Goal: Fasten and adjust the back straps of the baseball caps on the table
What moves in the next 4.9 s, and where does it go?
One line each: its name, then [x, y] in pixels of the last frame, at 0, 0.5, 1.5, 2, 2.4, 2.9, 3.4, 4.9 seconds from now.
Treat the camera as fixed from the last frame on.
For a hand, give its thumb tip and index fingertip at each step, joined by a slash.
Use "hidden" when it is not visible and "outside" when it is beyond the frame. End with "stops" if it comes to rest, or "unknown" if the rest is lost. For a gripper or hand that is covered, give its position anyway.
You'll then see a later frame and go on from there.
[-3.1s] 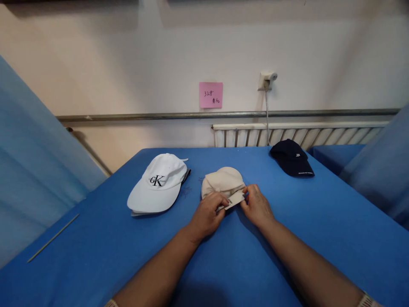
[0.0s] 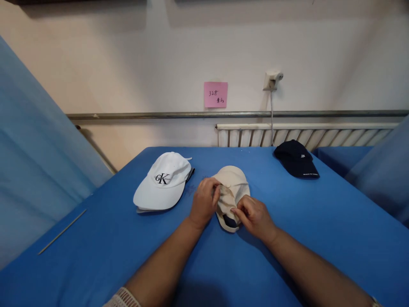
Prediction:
left hand: [218, 188]/[220, 187] [223, 195]/[220, 199] [225, 196]/[221, 202] [226, 206]/[225, 204] [222, 197]/[216, 195] [213, 198]/[214, 196] [223, 198]/[223, 191] [212, 192]/[215, 190]
right hand: [235, 208]/[239, 213] [239, 204]/[244, 209] [250, 192]/[253, 199] [252, 191]/[254, 196] [252, 191]/[255, 196] [255, 187]/[256, 193] [251, 192]/[252, 197] [248, 191]/[250, 181]

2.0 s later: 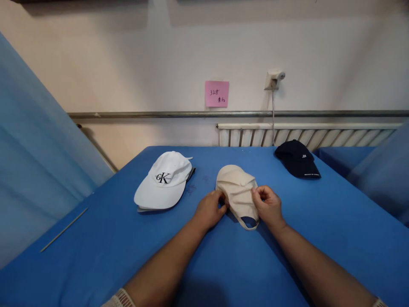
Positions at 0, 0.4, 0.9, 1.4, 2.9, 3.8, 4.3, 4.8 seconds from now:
beige baseball cap: [236, 193] [236, 193] [235, 192] [234, 193] [229, 193] [225, 203] [226, 205] [230, 201]
left hand: [226, 206]/[226, 204] [223, 197]/[216, 195] [214, 198]/[215, 195] [224, 198]/[223, 191] [213, 191]/[216, 190] [203, 183]/[206, 181] stops
right hand: [253, 191]/[255, 196] [253, 191]/[256, 196] [256, 187]/[257, 193] [252, 192]/[253, 197] [249, 191]/[251, 181] [240, 214]/[238, 215] [257, 190]/[258, 193] [261, 190]/[264, 194]

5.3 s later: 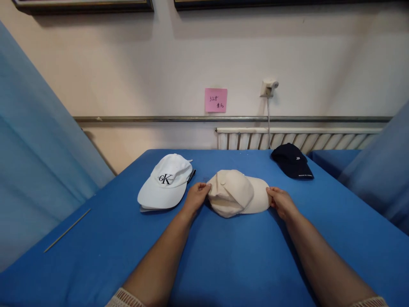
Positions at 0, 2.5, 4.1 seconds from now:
beige baseball cap: [236, 194] [340, 204] [341, 204]
white CK baseball cap: [166, 181] [166, 181] [198, 185]
right hand: [264, 188]/[267, 192] [355, 241]/[379, 234] [252, 183]/[252, 178]

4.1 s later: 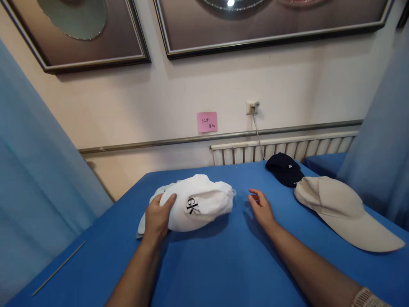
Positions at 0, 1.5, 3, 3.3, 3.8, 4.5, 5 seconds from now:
white CK baseball cap: [195, 203] [226, 202] [223, 203] stops
left hand: [176, 194]/[173, 192] [208, 199]/[205, 196] [229, 242]/[233, 243] [229, 242]/[233, 243] [229, 240]/[233, 242] [227, 237]/[232, 237] [224, 229]/[227, 231]
right hand: [248, 196]/[248, 191] [242, 206]/[242, 204] [239, 226]/[237, 225] [241, 226]/[236, 223] [243, 231]/[237, 225] [245, 228]/[238, 228] [241, 223]/[235, 221]

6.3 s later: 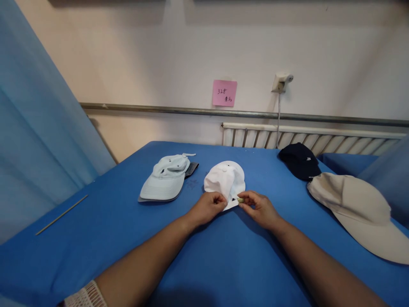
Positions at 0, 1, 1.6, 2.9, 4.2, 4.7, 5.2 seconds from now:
left hand: [228, 205]/[226, 208] [230, 211]/[232, 210] [228, 211]/[230, 212] [233, 209]/[230, 212] [222, 191]/[218, 196] [216, 188]/[213, 196] [230, 216]/[230, 215]

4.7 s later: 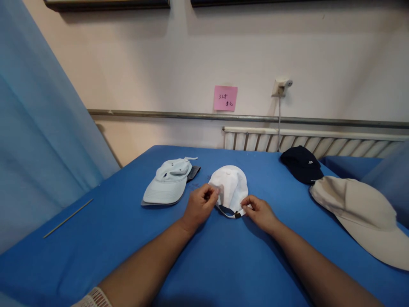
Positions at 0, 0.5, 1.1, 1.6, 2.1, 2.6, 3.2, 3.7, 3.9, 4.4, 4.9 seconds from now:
left hand: [219, 192]/[215, 199] [233, 220]/[232, 219] [237, 217]/[236, 216] [237, 223]/[237, 219] [235, 210]/[232, 215] [230, 212]/[228, 215] [233, 211]/[230, 205] [235, 209]/[225, 204] [234, 211]/[225, 201] [229, 212]/[228, 211] [227, 204]/[236, 197]
right hand: [244, 208]/[241, 206] [247, 209]/[242, 207] [239, 213]/[240, 211] [243, 204]/[244, 205] [240, 215]/[236, 207] [238, 214]/[235, 213] [240, 210]/[236, 208] [237, 213]/[232, 210] [238, 213]/[231, 210] [239, 211]/[235, 210] [240, 203]/[239, 202]

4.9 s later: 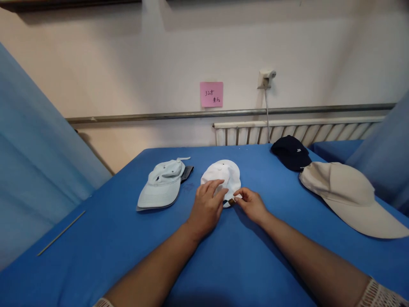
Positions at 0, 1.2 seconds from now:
left hand: [221, 201]/[228, 193] [219, 193]/[218, 194]

